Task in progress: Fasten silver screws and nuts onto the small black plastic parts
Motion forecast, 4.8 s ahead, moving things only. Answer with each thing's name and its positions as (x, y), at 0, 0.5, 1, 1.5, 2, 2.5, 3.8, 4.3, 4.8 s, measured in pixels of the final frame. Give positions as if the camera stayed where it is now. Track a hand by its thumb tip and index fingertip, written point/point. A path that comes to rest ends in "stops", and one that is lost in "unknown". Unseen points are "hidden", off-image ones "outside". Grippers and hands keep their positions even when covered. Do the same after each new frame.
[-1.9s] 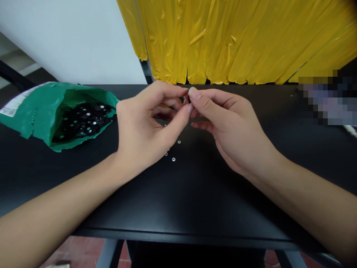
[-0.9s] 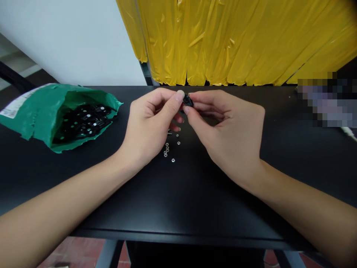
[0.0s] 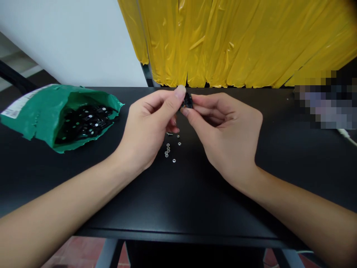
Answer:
small black plastic part with silver screw: (187, 101) (184, 106) (184, 112) (188, 107) (189, 110) (188, 110) stops
left hand: (189, 92)/(189, 108) (187, 92)/(182, 119) (189, 103)/(184, 116) (191, 105)/(185, 112) (190, 105)/(190, 113) (184, 104)/(186, 113) (183, 104)/(184, 114) (182, 109)/(185, 118) (182, 106)/(189, 113)
right hand: (187, 111)/(188, 101) (184, 116)/(182, 110) (182, 119)/(182, 123) (185, 118)/(184, 98) (185, 118)/(184, 109) (184, 118)/(181, 108) stops

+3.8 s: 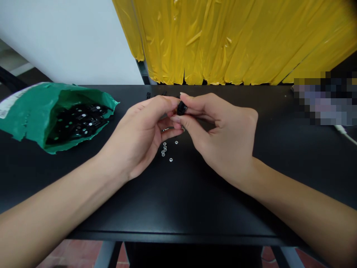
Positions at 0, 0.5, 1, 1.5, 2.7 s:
right hand: (180, 116)/(175, 108) (180, 116)/(173, 109) (180, 114)/(175, 106) (183, 113)/(174, 104) (183, 112)/(173, 101)

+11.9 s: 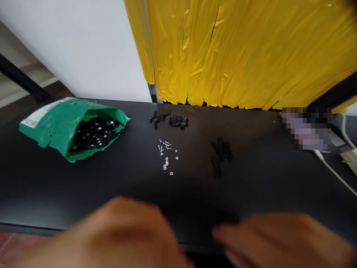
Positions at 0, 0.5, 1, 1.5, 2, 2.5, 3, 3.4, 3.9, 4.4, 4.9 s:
small black plastic clip: hidden hidden hidden hidden hidden (170, 121) (176, 133) (182, 143) (184, 145) (183, 141) (196, 147)
thin black loop: hidden hidden hidden hidden hidden hidden hidden (212, 134) (212, 144) (208, 146) (204, 148)

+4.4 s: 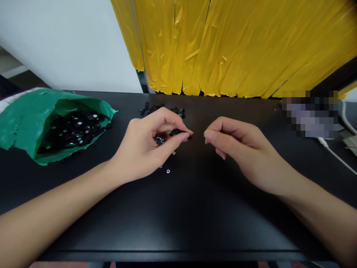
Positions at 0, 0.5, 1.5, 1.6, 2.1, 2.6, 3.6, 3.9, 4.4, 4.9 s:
small black plastic clip: (180, 133) (196, 139) (189, 136) (187, 133) (193, 135) (177, 121) (189, 144) hidden hidden hidden
thin black loop: (210, 137) (206, 140) (207, 138) (209, 134) (210, 128) (202, 131) (200, 140) (199, 140) (194, 141) (191, 144)
left hand: (187, 139)/(183, 132) (187, 143)/(189, 137) (185, 140)/(192, 130) (185, 139)/(191, 133) (185, 135)/(192, 129) (183, 128)/(177, 110) (189, 151)/(199, 144) (190, 148)/(204, 148) (186, 145)/(196, 146) (186, 146)/(193, 151)
right hand: (203, 134)/(210, 148) (190, 153)/(196, 154) (199, 142)/(189, 146) (208, 132)/(196, 139) (211, 125)/(197, 122) (201, 134)/(200, 134) (196, 145)/(192, 141) (197, 145)/(193, 146) (195, 147)/(192, 149) (195, 146)/(199, 152)

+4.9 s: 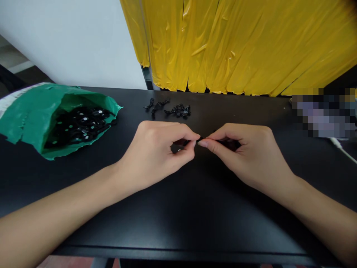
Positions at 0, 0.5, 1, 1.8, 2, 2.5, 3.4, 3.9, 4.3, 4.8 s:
small black plastic clip: hidden hidden (200, 138) (195, 128) (199, 129) (200, 130) (199, 136) (201, 135) (200, 137) (197, 144)
thin black loop: (199, 141) (202, 139) (206, 136) (207, 131) (208, 130) (209, 130) (206, 134) hidden hidden hidden
left hand: (194, 143)/(201, 148) (195, 145)/(201, 147) (198, 143)/(201, 147) (199, 137)/(202, 126) (197, 138)/(207, 118) (196, 133)/(209, 125) (205, 148)/(208, 135) (202, 143)/(215, 128) (204, 146)/(212, 129) (204, 156)/(206, 142)
right hand: (203, 144)/(206, 149) (203, 141)/(204, 146) (204, 145)/(201, 145) (209, 134)/(206, 143) (208, 133)/(205, 141) (210, 134)/(208, 144) (207, 140)/(202, 149) (209, 140)/(207, 151) (207, 141)/(206, 153) (209, 152)/(203, 154)

